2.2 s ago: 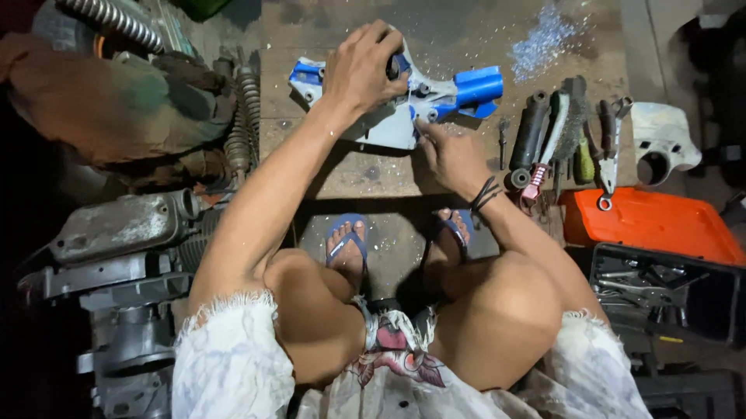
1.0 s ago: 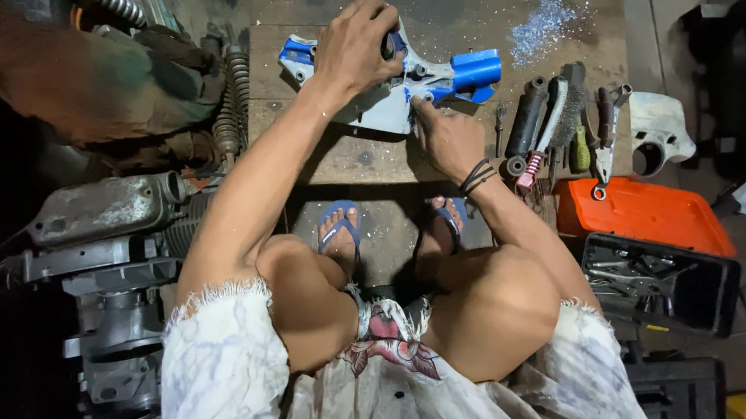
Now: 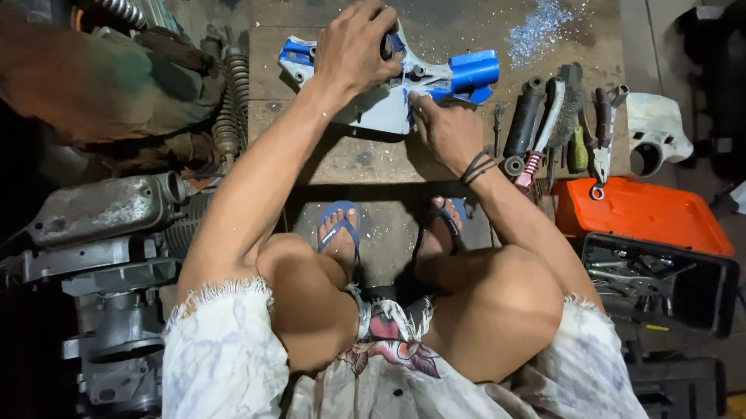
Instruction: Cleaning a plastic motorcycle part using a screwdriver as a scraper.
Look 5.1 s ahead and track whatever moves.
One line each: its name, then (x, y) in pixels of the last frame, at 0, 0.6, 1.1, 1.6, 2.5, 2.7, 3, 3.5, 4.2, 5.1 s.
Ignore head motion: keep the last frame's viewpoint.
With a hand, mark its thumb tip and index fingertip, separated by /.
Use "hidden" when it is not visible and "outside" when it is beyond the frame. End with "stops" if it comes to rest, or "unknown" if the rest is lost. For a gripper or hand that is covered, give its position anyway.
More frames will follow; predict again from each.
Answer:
screwdriver with metal shaft: hidden hidden hidden hidden (414, 115) (415, 114) (414, 102) (415, 98) (419, 103) hidden
right hand: (417, 114)/(413, 94) (415, 109)/(413, 89) (425, 117)/(413, 91) (430, 119)/(413, 91) (412, 117)/(414, 99) (413, 118)/(417, 100) (439, 105)/(414, 87) (439, 93)/(412, 81) (418, 105)/(417, 90) (423, 124)/(411, 106)

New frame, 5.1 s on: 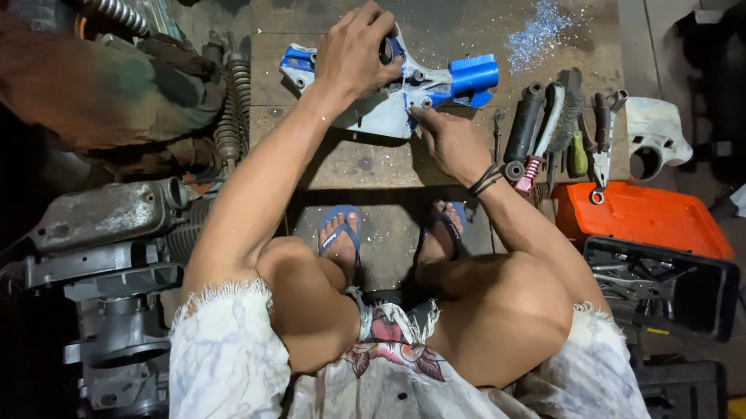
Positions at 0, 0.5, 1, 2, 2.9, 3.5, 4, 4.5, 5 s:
right hand: (424, 128)/(412, 110) (407, 112)/(405, 102) (422, 125)/(416, 110) (420, 127)/(414, 112) (420, 130)/(413, 113) (421, 131)/(411, 117) (419, 129)/(412, 111) (418, 132)/(412, 115) (413, 126)/(404, 108)

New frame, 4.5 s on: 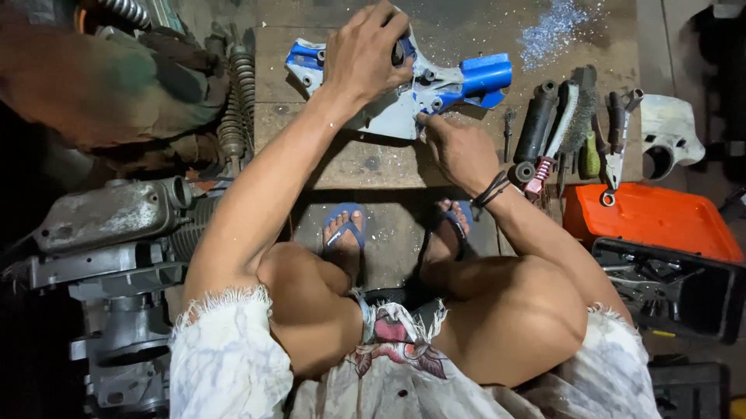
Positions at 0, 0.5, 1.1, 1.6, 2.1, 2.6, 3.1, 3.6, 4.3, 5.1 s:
right hand: (427, 135)/(421, 117) (423, 129)/(414, 110) (412, 121)/(408, 110) (433, 127)/(423, 105) (428, 111)/(421, 92) (430, 126)/(424, 102) (445, 116)/(424, 94) (446, 117)/(423, 92) (428, 118)/(429, 111) (429, 118)/(431, 113)

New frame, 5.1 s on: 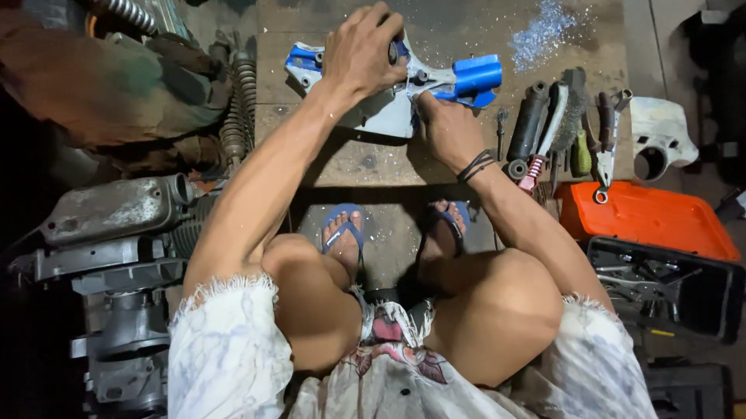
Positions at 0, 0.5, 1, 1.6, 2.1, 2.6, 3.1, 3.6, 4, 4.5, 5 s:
screwdriver with metal shaft: hidden hidden hidden (475, 128) (479, 129) (475, 133) (468, 142) (471, 134) stops
right hand: (424, 115)/(426, 110) (424, 111)/(426, 106) (421, 109)/(427, 106) (421, 104)/(426, 98) (431, 116)/(430, 105) (423, 111)/(425, 103) (431, 113)/(423, 104) (421, 104)/(419, 99) (425, 113)/(421, 103) (433, 115)/(426, 107) (428, 96)/(415, 90)

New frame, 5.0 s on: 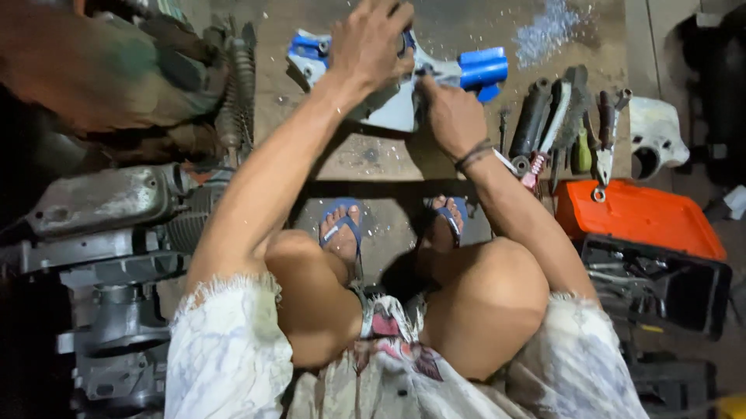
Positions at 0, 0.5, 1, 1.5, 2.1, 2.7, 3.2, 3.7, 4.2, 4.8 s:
screwdriver with metal shaft: (471, 128) (474, 126) (480, 118) (481, 116) (482, 110) (485, 106) (495, 85) (483, 110) (472, 124) (472, 124)
left hand: (410, 55)/(408, 16) (406, 51)/(405, 20) (407, 48)/(406, 15) (406, 48)/(405, 16) (408, 49)/(405, 17) (410, 50)/(407, 13) (409, 48)/(405, 19) (406, 48)/(402, 19) (418, 32)/(398, 31) (418, 34)/(401, 28)
right hand: (434, 90)/(420, 83) (439, 102)/(433, 95) (449, 93)/(432, 84) (440, 92)/(431, 82) (431, 89)/(433, 85) (419, 88)/(434, 85) (440, 80)/(430, 75) (433, 86)/(448, 86) (430, 100)/(437, 99) (425, 98)/(435, 100)

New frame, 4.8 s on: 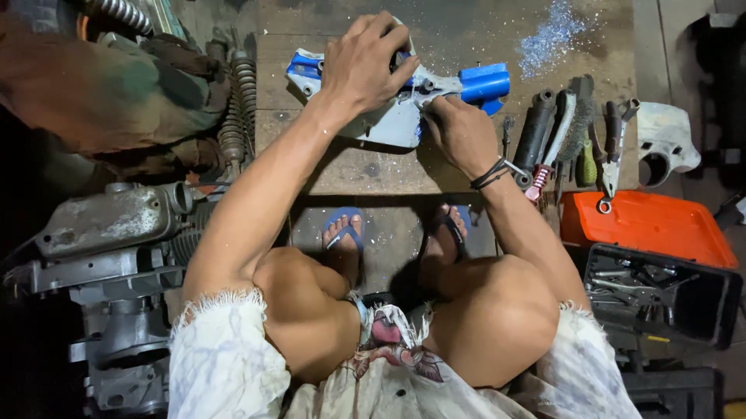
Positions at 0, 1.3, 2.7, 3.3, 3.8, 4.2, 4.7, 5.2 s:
screwdriver with metal shaft: (474, 142) (477, 135) (479, 131) (482, 131) (486, 125) (482, 126) (483, 128) (485, 132)
right hand: (426, 116)/(436, 117) (432, 114)/(434, 111) (437, 114)/(437, 110) (441, 112)/(436, 109) (442, 106)/(435, 101) (442, 105)/(435, 98) (438, 111)/(435, 108) (427, 109)/(438, 106)

